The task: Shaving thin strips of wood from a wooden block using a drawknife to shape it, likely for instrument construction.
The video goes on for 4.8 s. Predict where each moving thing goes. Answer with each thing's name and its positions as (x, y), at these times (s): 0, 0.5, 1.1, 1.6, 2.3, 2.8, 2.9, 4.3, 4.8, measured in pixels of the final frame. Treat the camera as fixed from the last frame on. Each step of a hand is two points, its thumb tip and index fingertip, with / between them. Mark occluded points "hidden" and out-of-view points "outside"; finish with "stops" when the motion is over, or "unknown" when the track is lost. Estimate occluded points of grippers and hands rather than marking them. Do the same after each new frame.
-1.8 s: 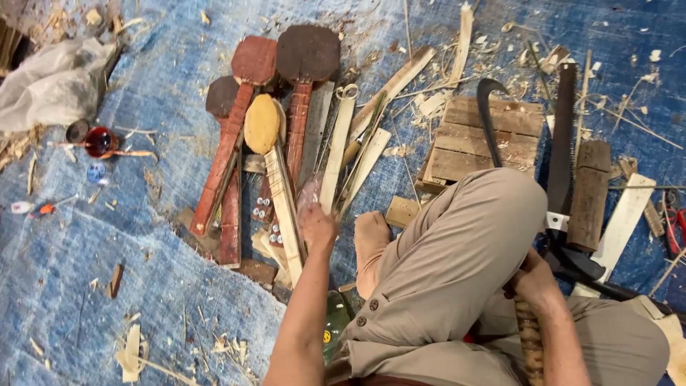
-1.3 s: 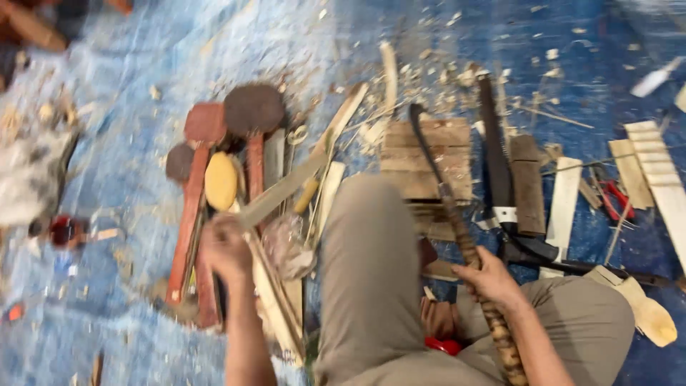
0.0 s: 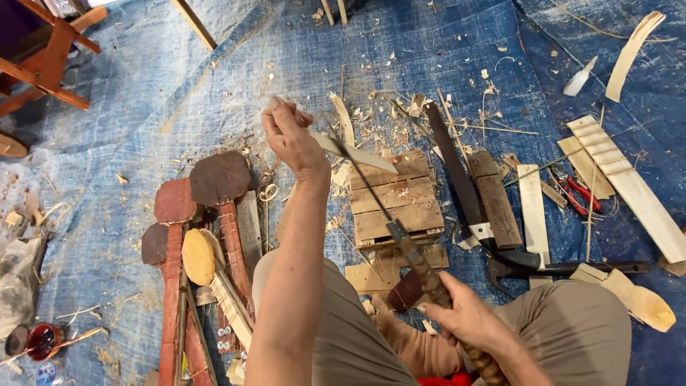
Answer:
curved billhook knife with long wooden handle: (398, 231) (405, 227) (404, 234) (404, 235) (405, 237) (404, 235) (405, 234) (409, 242) (412, 245)
left hand: (272, 103)/(291, 109) (267, 103)/(288, 108) (286, 99)/(301, 109) (289, 93)/(302, 104) (294, 91)/(304, 104) (298, 88)/(307, 101) (298, 87)/(308, 100) (302, 91)/(309, 102) (302, 93)/(310, 106)
right hand: (424, 311)/(424, 291) (433, 312)/(429, 289) (432, 314)/(428, 293) (431, 314)/(428, 293) (432, 317)/(426, 292) (431, 315)/(427, 296) (430, 315)/(428, 296) (436, 323)/(433, 310) (435, 324)/(436, 301)

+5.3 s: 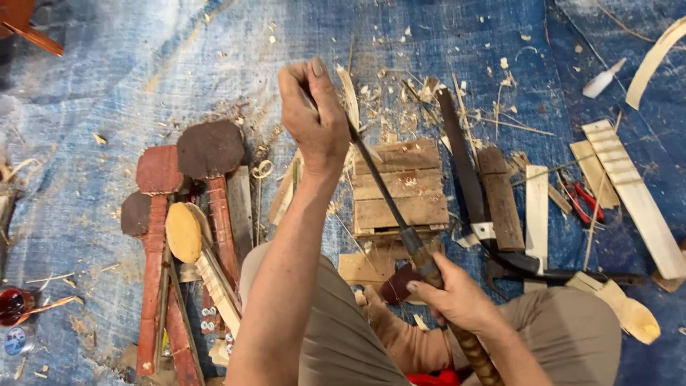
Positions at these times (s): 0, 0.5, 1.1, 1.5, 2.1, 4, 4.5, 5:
curved billhook knife with long wooden handle: (411, 239) (421, 242) (411, 248) (414, 254) (479, 228) (441, 229) stops
thin pale wood strip: (356, 144) (350, 136) (355, 138) (353, 145) (322, 138) (349, 172) (293, 111) (295, 122)
left hand: (317, 69)/(321, 85) (306, 75)/(317, 93) (307, 81)/(316, 95) (312, 82)/(319, 95) (263, 80)/(278, 87) (331, 86)/(333, 82) (314, 76)/(316, 91) (312, 88)/(318, 90)
right hand: (412, 288)/(420, 281) (419, 281)/(427, 275) (410, 292)/(417, 285) (413, 303)/(419, 290) (469, 262)/(472, 262) unknown

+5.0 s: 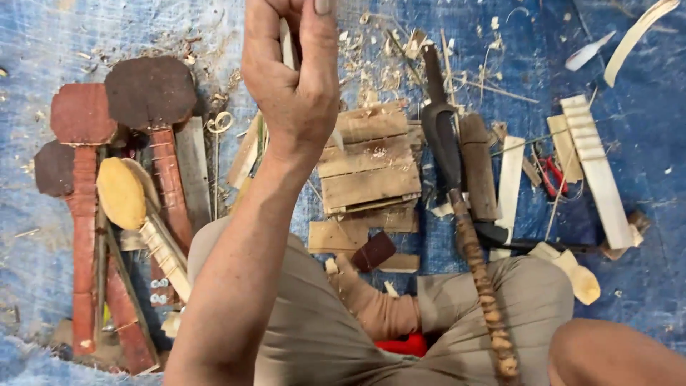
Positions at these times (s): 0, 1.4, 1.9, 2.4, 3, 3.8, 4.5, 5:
curved billhook knife with long wooden handle: (458, 202) (410, 225) stops
thin pale wood strip: (292, 56) (364, 99) (362, 104) (323, 72) (322, 72) (364, 111) (369, 114) (371, 118)
left hand: (319, 5)/(325, 10) (316, 25)/(319, 45) (323, 26)/(323, 44) (341, 35)/(336, 56) (337, 25)/(331, 52) (331, 27)/(330, 53) (341, 32)/(339, 54) (346, 32)/(345, 54)
right hand: (617, 323)/(602, 296) (395, 249)/(400, 242) (397, 251)/(403, 246) stops

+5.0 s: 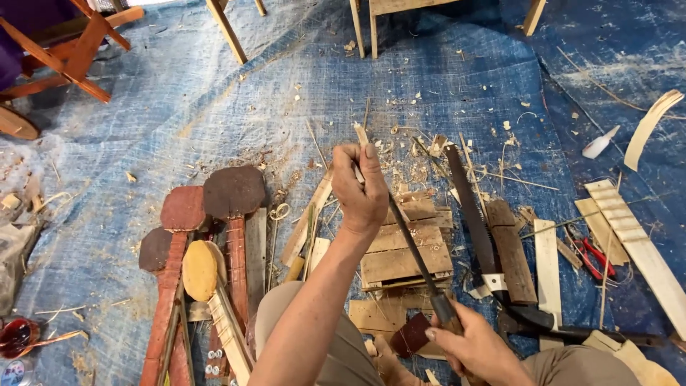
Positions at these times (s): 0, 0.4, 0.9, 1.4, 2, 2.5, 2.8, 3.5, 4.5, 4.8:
curved billhook knife with long wooden handle: (441, 306) (441, 302) (445, 303) (444, 307) (503, 290) (516, 297) stops
thin pale wood strip: (390, 205) (360, 177) (389, 200) (389, 204) (366, 200) (362, 198) (357, 203) (358, 203) (362, 192) (380, 263)
left hand: (369, 149)/(369, 161) (367, 148)/(368, 163) (367, 148)/(368, 162) (365, 152)/(367, 164) (331, 142)/(341, 151) (323, 134)/(336, 148) (321, 136)/(331, 154) (324, 136)/(335, 151) (389, 154)/(378, 163) (397, 178)/(385, 177)
right hand: (431, 333)/(435, 326) (434, 328)/(434, 322) (435, 330)/(441, 322) (435, 332)/(441, 328) (496, 312)/(515, 309) (411, 283)/(421, 293) (414, 275)/(417, 284) (421, 280)/(427, 278) (448, 298)/(443, 297) (449, 290)/(447, 286)

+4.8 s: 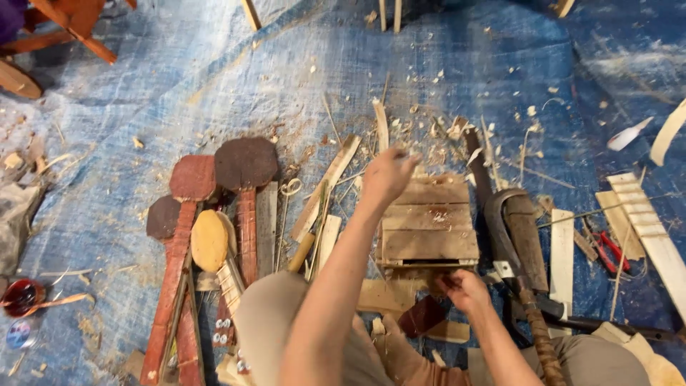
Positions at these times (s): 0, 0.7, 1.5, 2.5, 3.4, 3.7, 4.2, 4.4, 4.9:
curved billhook knife with long wooden handle: (524, 285) (524, 285) (524, 285) (523, 288) (445, 267) (445, 272) stops
thin pale wood strip: (398, 242) (403, 317) (403, 315) (408, 167) (393, 153) (401, 154) (377, 125) hidden hidden
left hand: (418, 157)/(403, 156) (393, 216)/(376, 240) (389, 221)/(379, 226) (361, 76)/(369, 99) (366, 100)/(372, 115) (370, 93)/(376, 108) (386, 91)/(389, 109) (381, 89)/(390, 107) (377, 97)/(387, 111)
right hand: (455, 275)/(453, 271) (456, 280)/(468, 265) (463, 282)/(478, 256) (515, 326)/(512, 311) (447, 301)/(440, 299) (441, 309)/(444, 310) (452, 307)/(448, 303) (445, 316)/(447, 305) (447, 311)/(443, 305)

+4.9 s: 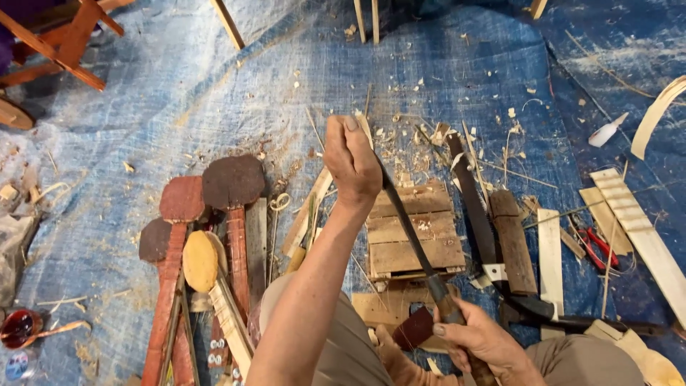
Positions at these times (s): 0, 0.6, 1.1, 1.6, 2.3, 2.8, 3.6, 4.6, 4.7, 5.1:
curved billhook knife with long wooden handle: (436, 287) (441, 289) (439, 291) (439, 293) (444, 294) (446, 294) (444, 296) (445, 291) (446, 290) (450, 299)
right hand: (437, 326)/(434, 320) (447, 327)/(441, 320) (438, 329)/(442, 324) (435, 331)/(441, 327) (448, 334)/(447, 330) (442, 335)/(443, 326) (441, 335)/(446, 331) (440, 328)/(446, 325) (443, 333)/(445, 326) (446, 344)/(450, 336)

